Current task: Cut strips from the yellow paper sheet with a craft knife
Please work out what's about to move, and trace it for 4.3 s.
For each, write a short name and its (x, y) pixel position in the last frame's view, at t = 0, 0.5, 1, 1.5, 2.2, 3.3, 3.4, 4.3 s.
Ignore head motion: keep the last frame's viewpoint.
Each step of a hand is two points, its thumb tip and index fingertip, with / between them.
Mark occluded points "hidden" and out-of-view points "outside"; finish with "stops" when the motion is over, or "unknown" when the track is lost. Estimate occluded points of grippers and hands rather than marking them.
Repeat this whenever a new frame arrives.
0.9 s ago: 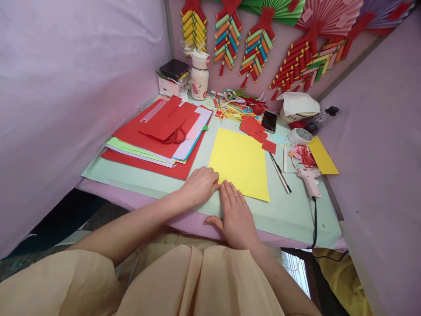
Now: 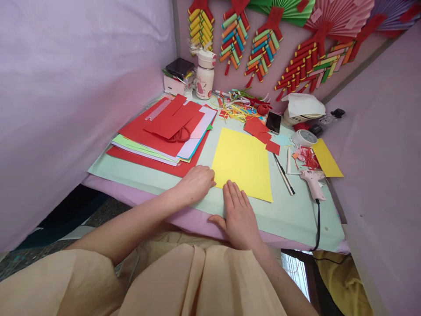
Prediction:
left hand: (214, 181)/(210, 184) (214, 181)/(209, 183) (213, 181)/(211, 184) (213, 181)/(211, 184) (212, 181)/(209, 183) (207, 180)/(205, 184) (207, 180)/(205, 183) (214, 199)/(224, 195)

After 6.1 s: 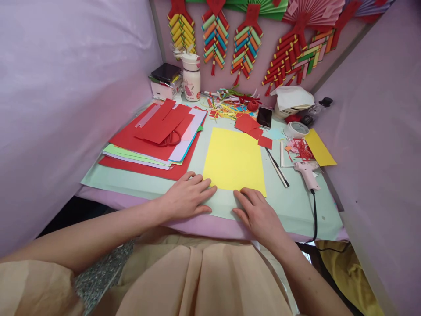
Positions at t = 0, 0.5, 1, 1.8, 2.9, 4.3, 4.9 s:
left hand: (210, 210)/(214, 190) (194, 205)/(200, 188) (216, 194)/(223, 190) (203, 188)/(206, 190) (226, 198)/(232, 191) (236, 196)/(238, 195) (235, 195)/(241, 193)
right hand: (235, 207)/(233, 194) (235, 208)/(233, 194) (234, 208)/(233, 194) (236, 209)/(233, 194) (248, 198)/(239, 192) (259, 197)/(248, 192) (263, 198)/(251, 194)

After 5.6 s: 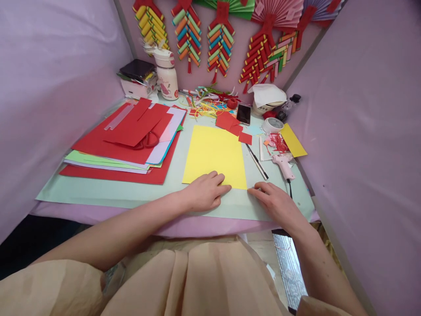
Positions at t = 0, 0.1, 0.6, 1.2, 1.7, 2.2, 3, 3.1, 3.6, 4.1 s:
left hand: (219, 194)/(228, 190) (219, 194)/(228, 190) (214, 191)/(221, 190) (215, 191)/(217, 191) (199, 188)/(200, 192) (181, 186)/(184, 189) (176, 186)/(181, 188) (174, 186)/(181, 188) (204, 190)/(209, 189) (202, 188)/(204, 190)
right hand: (260, 195)/(249, 192) (262, 195)/(253, 193) (244, 192)/(234, 187) (232, 192)/(224, 189) (247, 193)/(236, 192) (256, 196)/(245, 193) (244, 195)/(230, 191) (240, 195)/(228, 192) (226, 192)/(216, 189) (227, 192)/(221, 193)

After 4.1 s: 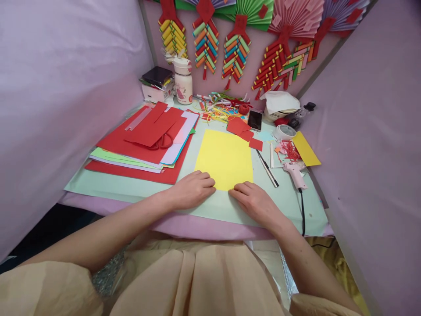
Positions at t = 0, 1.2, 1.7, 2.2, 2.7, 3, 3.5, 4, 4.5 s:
craft knife: (268, 169) (266, 166) (275, 194) (266, 210) (267, 211) (270, 218) (266, 216) (263, 217) (257, 210)
left hand: (212, 191)/(213, 192) (242, 205)/(250, 191) (242, 207)/(249, 190) (245, 216)/(250, 195) (245, 216)/(250, 195) unknown
right hand: (237, 196)/(231, 196) (268, 174)/(271, 165) (281, 208)/(278, 195) (281, 232)/(277, 213) (283, 235)/(275, 216) (284, 240)/(276, 219) (279, 238)/(270, 218) (276, 239)/(269, 219) (271, 233)/(264, 215)

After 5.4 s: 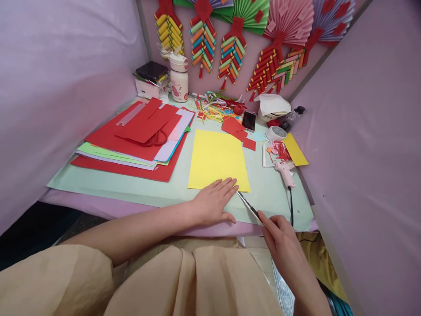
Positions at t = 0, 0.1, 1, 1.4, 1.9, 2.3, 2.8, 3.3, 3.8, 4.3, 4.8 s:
craft knife: (251, 208) (250, 208) (245, 207) (242, 210) (239, 207) (237, 210) (232, 210) (228, 207) (222, 209) (229, 205) (224, 208)
left hand: (235, 222)/(236, 187) (231, 224)/(234, 188) (226, 226)/(230, 187) (226, 225)/(230, 188) unknown
right hand: (264, 228)/(256, 211) (264, 228)/(257, 211) (256, 223)/(247, 209) (254, 228)/(244, 213) (250, 225)/(242, 211) (248, 228)/(240, 214) (244, 229)/(236, 214) (240, 225)/(231, 212) (236, 225)/(225, 212) (243, 222)/(233, 207) (238, 224)/(227, 212)

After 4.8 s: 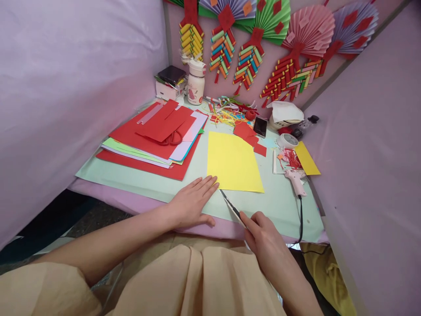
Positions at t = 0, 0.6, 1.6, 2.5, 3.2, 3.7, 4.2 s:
craft knife: (235, 210) (227, 208) (225, 217) (267, 175) (267, 172) (268, 174) (270, 168)
thin yellow paper strip: hidden hidden hidden (229, 149) (214, 111) hidden hidden
left hand: (217, 225)/(218, 185) (217, 225)/(218, 185) (216, 214)/(220, 183) (223, 146)/(223, 147) (216, 112)/(213, 112) (226, 200)/(228, 172) (223, 187)/(225, 171)
right hand: (248, 227)/(238, 215) (240, 222)/(229, 210) (243, 234)/(230, 223) (270, 187)/(268, 179) (270, 186)/(268, 179) (270, 182)/(270, 176) (253, 189)/(253, 187)

